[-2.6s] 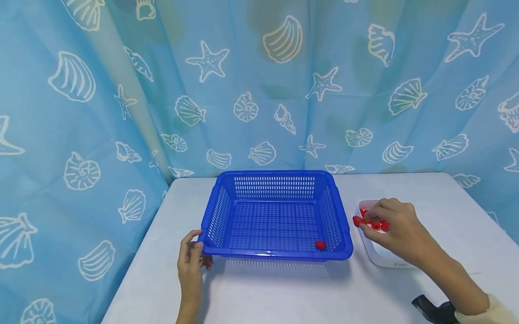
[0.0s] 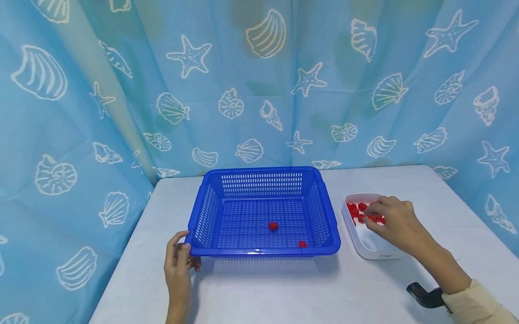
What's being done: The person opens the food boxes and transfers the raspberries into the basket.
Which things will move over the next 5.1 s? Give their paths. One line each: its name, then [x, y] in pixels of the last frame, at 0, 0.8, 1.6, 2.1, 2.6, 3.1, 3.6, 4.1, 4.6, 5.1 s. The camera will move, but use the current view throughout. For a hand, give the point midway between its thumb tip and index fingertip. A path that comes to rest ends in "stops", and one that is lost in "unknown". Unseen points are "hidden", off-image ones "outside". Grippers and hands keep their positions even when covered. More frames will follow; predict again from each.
red raspberry: hidden hidden [370, 219] [372, 220] [371, 215] [364, 212] [355, 210] [343, 211] [329, 214] [319, 217]
right hand: [365, 217] [371, 219] [372, 220] [373, 221] [373, 217] [366, 214] [358, 211] [346, 210] [333, 215] [323, 216]

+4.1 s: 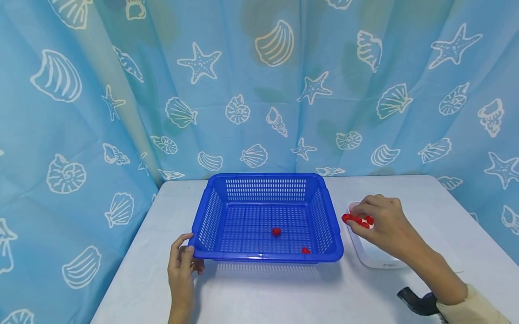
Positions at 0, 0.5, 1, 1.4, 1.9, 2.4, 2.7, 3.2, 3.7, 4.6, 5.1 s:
red raspberry: [346, 218] [333, 220] [322, 223] [290, 227] [281, 216] stops
right hand: [350, 217] [336, 221] [326, 223] [337, 219] [356, 216] [367, 220] [369, 221] [367, 225] [366, 226] [369, 224] [361, 222]

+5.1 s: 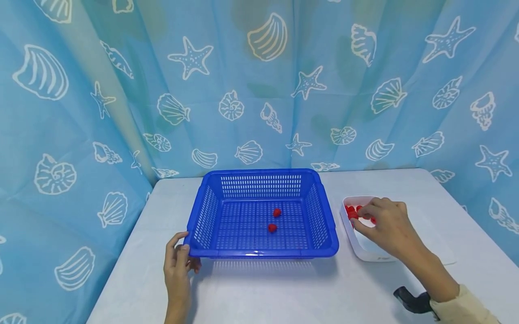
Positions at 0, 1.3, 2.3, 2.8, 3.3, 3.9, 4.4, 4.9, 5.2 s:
red raspberry: [353, 215] [321, 221] [298, 224] stops
right hand: [355, 218] [324, 224] [329, 222] [344, 217] [361, 217] [354, 224] [353, 224] [355, 223] [357, 222]

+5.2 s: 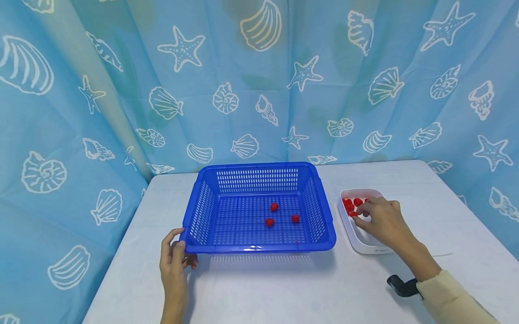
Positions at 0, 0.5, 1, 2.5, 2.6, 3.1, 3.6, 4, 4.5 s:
red raspberry: [352, 213] [348, 209] [337, 209] [303, 236] [306, 239] stops
right hand: [355, 216] [352, 212] [340, 210] [321, 216] [325, 215] [350, 214] [371, 213] [378, 215] [379, 214]

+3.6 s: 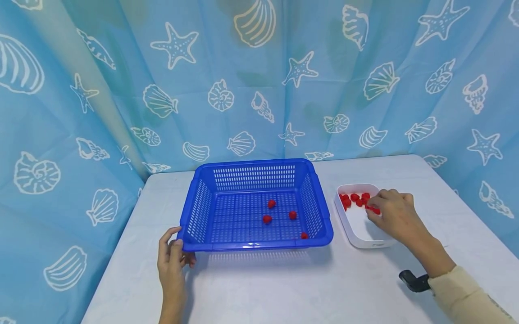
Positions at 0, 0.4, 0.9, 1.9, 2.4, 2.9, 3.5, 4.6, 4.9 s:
red raspberry: [377, 211] [377, 211] [375, 209] [367, 207] [352, 202] [328, 191] [310, 198] [294, 239] [294, 239]
right hand: [367, 209] [374, 210] [376, 210] [367, 210] [353, 205] [329, 194] [313, 201] [364, 188] [372, 193]

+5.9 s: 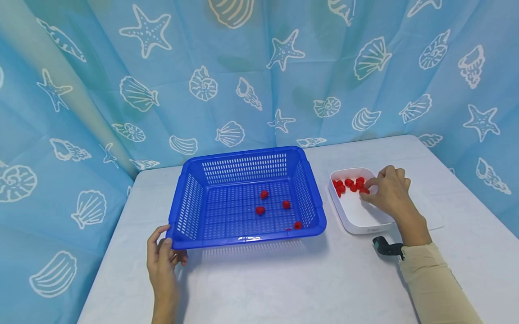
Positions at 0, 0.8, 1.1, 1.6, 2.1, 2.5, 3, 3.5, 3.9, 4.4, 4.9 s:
red raspberry: [363, 190] [357, 185] [352, 182] [350, 178] [343, 179] [336, 181] [324, 186] [308, 198] [290, 218] [289, 211] [289, 211]
right hand: [364, 191] [356, 183] [353, 182] [350, 179] [345, 180] [337, 181] [326, 187] [310, 200] [309, 199] [336, 181] [347, 180]

